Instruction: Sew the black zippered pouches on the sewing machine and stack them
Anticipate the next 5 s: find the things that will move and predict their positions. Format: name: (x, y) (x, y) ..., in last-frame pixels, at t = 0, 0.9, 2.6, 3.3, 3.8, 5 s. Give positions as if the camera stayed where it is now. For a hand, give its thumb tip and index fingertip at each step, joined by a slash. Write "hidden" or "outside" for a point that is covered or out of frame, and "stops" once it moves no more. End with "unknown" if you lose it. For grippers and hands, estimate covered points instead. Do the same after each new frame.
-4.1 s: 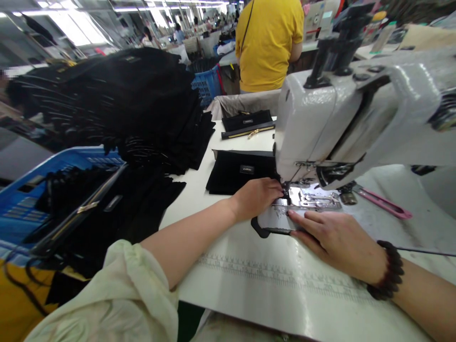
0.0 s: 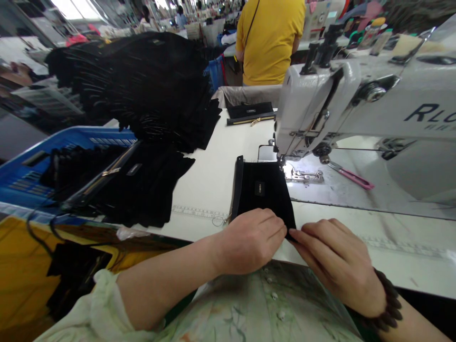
black zippered pouch: (261, 193) (259, 169) (254, 147) (249, 192) (249, 191) (250, 183)
left hand: (284, 240)/(281, 235) (274, 207)/(279, 203) (271, 169)/(269, 167) (280, 204)/(282, 192) (282, 202)/(285, 185) (287, 215)/(283, 194)
right hand: (302, 243)/(295, 240) (288, 213)/(281, 212) (284, 190)/(281, 186) (293, 208)/(286, 206) (293, 207)/(288, 203) (302, 203)/(290, 196)

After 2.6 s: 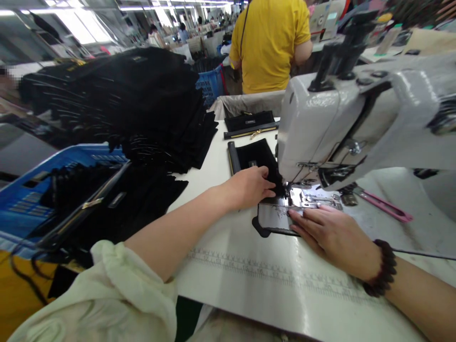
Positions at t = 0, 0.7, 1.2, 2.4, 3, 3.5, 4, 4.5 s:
black zippered pouch: (254, 167) (250, 224) (250, 223) (251, 216) (249, 212) (249, 198) (250, 187) (250, 190)
left hand: (276, 195)/(274, 191) (289, 244)/(291, 224) (292, 243)/(294, 217) (300, 265)/(293, 232) (286, 243)/(291, 233) (287, 225)/(286, 216) (279, 204)/(286, 200) (279, 217)/(281, 214)
right hand: (295, 225)/(290, 216) (308, 251)/(298, 245) (307, 246)/(300, 239) (320, 250)/(302, 238) (317, 245)/(302, 240) (308, 223)/(299, 218) (303, 213)/(302, 198) (315, 229)/(305, 220)

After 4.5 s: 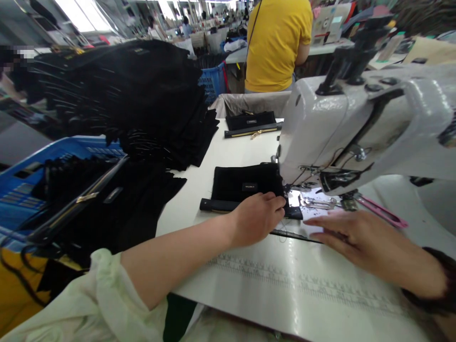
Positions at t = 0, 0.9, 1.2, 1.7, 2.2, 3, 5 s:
black zippered pouch: (249, 190) (250, 181) (250, 179) (250, 180) (249, 179) (250, 180) (249, 123)
black zippered pouch: (118, 206) (118, 206) (118, 206) (118, 206) (118, 206) (118, 206) (36, 235)
left hand: (277, 219)/(279, 215) (276, 206)/(280, 204) (277, 204)/(279, 203) (277, 204)/(279, 203) (278, 202)/(279, 201) (276, 203)/(279, 200) (14, 204)/(32, 193)
right hand: (312, 232)/(303, 222) (296, 220)/(289, 203) stops

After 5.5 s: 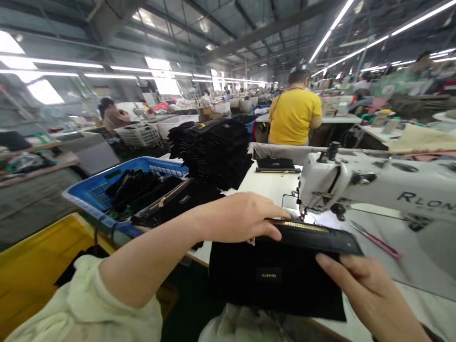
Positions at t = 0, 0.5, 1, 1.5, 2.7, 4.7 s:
black zippered pouch: (274, 269) (267, 258) (267, 252) (265, 250) (269, 245) (278, 224)
left hand: (283, 245)/(289, 233) (289, 236)/(289, 233) (298, 227)/(294, 229) (295, 225)/(291, 230) (293, 225)/(290, 225) unknown
right hand: (313, 257)/(319, 276) (296, 254)/(315, 274) (302, 265)/(327, 289) (322, 280)/(313, 286) (314, 263)/(308, 268) (313, 241)/(306, 246)

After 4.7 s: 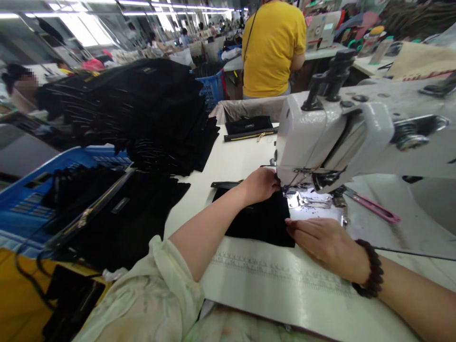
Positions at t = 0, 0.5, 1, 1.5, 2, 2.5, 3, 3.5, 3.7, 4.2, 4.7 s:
black zippered pouch: (253, 212) (251, 206) (250, 201) (247, 197) (249, 198) (248, 195) (249, 195) (249, 196) (248, 196) (248, 195) (249, 181)
metal swing-away seam guide: (343, 216) (343, 216) (341, 220) (339, 225) (314, 204) stops
right hand: (297, 234)/(289, 236) (295, 226)/(285, 224) (293, 218)/(282, 214) (336, 241)/(335, 233) (297, 230)/(292, 222) (291, 231)/(290, 237) (296, 241)/(295, 240) (295, 243)/(292, 239) (297, 244)/(292, 239) (297, 241)/(292, 231) (292, 231)/(289, 213)

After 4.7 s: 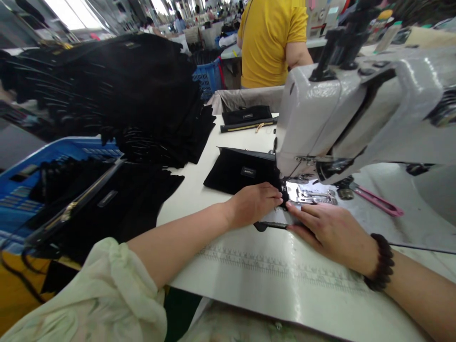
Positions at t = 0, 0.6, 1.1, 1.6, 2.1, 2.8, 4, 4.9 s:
black zippered pouch: (246, 174) (245, 166) (243, 167) (259, 248) (257, 243) (264, 242) (259, 245) (259, 229)
left hand: (276, 206)/(282, 201) (276, 191)/(280, 189) (270, 190)/(275, 185) (270, 232)/(276, 206) (272, 220)/(274, 199) (274, 243)/(288, 223) (300, 339)/(290, 298) (279, 307)/(284, 289)
right hand: (290, 225)/(287, 207) (290, 225)/(287, 209) (291, 226)/(287, 209) (296, 230)/(292, 220) (290, 238)/(283, 221) (299, 265)/(302, 266) outside (307, 309)/(302, 316)

